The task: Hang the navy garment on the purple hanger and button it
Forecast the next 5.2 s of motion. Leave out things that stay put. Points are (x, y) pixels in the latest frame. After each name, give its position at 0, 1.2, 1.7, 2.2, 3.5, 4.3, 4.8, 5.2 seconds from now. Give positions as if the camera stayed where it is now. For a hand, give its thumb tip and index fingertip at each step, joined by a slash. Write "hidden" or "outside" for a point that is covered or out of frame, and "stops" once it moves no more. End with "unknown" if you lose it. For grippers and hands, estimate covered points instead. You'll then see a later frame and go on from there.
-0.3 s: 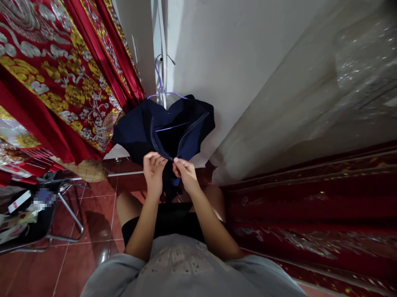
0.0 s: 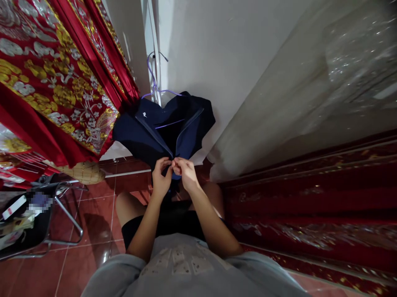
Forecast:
navy garment: (165, 136) (164, 143) (163, 143) (157, 138) (164, 160) (168, 144) (169, 139) (170, 140)
purple hanger: (161, 99) (161, 99) (161, 99) (161, 99) (161, 99) (163, 96) (154, 94) (152, 98)
left hand: (171, 167)/(169, 160) (162, 118)/(163, 114) (165, 114)/(164, 122) (102, 117)/(115, 128) (136, 157)/(133, 163) (129, 118)/(135, 114) (120, 109)/(121, 108) (133, 108)/(131, 110)
right hand: (173, 158)/(173, 168) (169, 110)/(172, 122) (164, 110)/(168, 120) (164, 139)/(171, 143) (174, 126)/(181, 128) (196, 110)/(199, 107) (199, 106)/(199, 109) unknown

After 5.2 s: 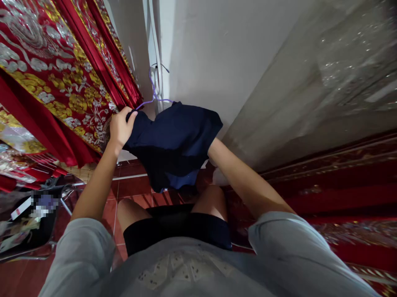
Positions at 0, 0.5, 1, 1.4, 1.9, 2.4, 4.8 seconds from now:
navy garment: (172, 142) (168, 142) (167, 189) (170, 142) (169, 146) (156, 146) (176, 151)
purple hanger: (155, 102) (131, 109) (170, 137) (180, 96) (166, 106) (160, 105) (160, 105)
left hand: (138, 112)/(136, 114) (129, 119)/(129, 119) (188, 141)/(169, 143) (117, 132)/(138, 131) (144, 148)/(141, 145) (138, 160)/(125, 156) (151, 149)/(154, 153)

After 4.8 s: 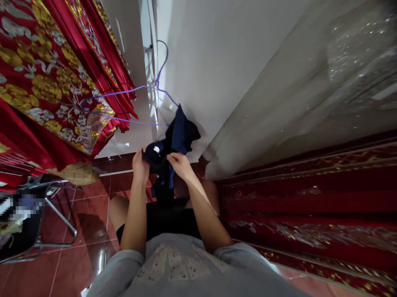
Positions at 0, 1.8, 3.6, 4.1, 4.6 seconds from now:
navy garment: (171, 148) (165, 153) (173, 142) (175, 136) (150, 174)
purple hanger: (150, 96) (150, 96) (157, 90) (159, 83) (127, 116)
left hand: (143, 146)/(147, 151) (111, 128)/(115, 136) (134, 102)/(136, 96) (118, 110)/(117, 103) (137, 118)/(139, 119)
right hand: (165, 156)/(167, 160) (189, 123)/(195, 126) unknown

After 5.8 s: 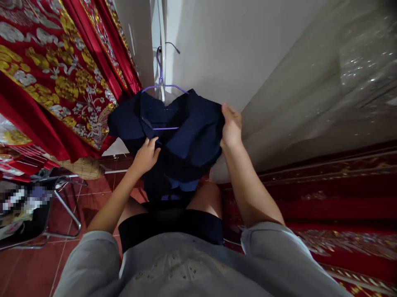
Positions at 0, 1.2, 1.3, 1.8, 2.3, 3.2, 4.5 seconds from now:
navy garment: (172, 144) (164, 133) (164, 133) (164, 138) (168, 141) (171, 128) (165, 155)
left hand: (160, 148)/(161, 139) (166, 159)/(162, 150) (169, 161)/(168, 159) (168, 158)/(168, 159) (167, 106)/(167, 108) unknown
right hand: (224, 103)/(216, 112) (168, 157)/(168, 164) (167, 158)/(166, 165) (165, 96)/(166, 105) (167, 102)/(170, 114) (166, 133)/(167, 139) (165, 115)/(166, 122)

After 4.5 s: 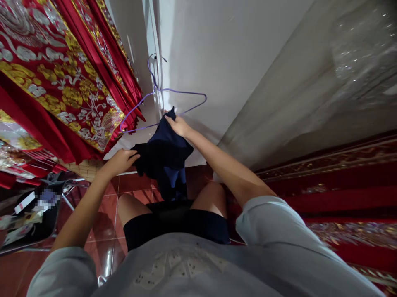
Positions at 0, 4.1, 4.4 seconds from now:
navy garment: (166, 155) (165, 151) (171, 179)
purple hanger: (161, 99) (131, 108) (152, 131)
left hand: (140, 156)/(135, 163) (139, 107)/(138, 113) (166, 129)/(171, 127)

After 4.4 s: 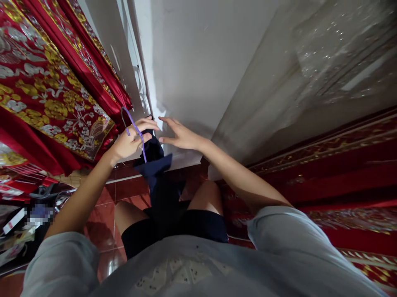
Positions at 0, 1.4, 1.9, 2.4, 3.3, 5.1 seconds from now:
navy garment: (161, 183) (166, 126) (161, 123) (166, 137) (158, 139) (151, 137)
purple hanger: (140, 137) (146, 77) (141, 81) (148, 106) stops
left hand: (153, 134)/(158, 132) (132, 135)/(135, 121) (147, 140)/(145, 135) (161, 162)/(159, 168) (163, 169)/(163, 167) (97, 126)/(106, 129)
right hand: (159, 140)/(155, 123) (211, 86)/(204, 95) (201, 84)/(192, 95) (212, 126)/(218, 122) (163, 166)/(166, 164) (153, 141)/(155, 148)

